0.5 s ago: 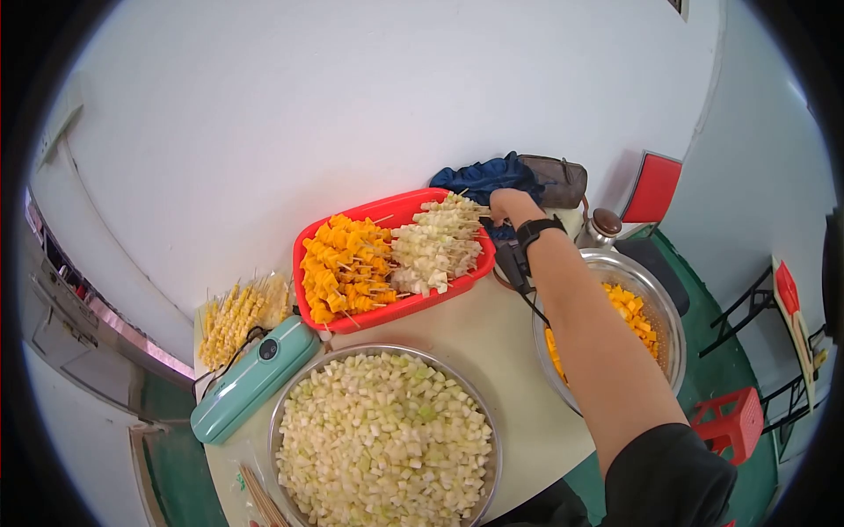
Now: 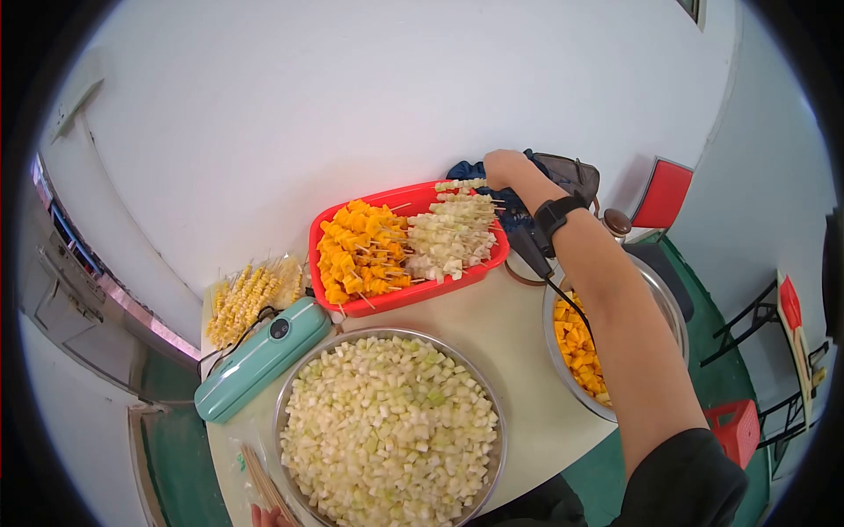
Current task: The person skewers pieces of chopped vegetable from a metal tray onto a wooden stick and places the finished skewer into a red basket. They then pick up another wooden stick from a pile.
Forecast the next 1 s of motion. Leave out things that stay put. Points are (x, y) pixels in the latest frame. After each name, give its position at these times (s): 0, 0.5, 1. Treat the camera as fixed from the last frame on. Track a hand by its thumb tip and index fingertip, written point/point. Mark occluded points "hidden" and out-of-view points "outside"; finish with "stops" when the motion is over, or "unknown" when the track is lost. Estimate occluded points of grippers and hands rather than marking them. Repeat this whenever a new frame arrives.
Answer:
left hand: (280, 519)/(268, 511) outside/(272, 523) outside
right hand: (499, 181)/(494, 176) (487, 184)/(487, 182) (499, 217)/(502, 206)

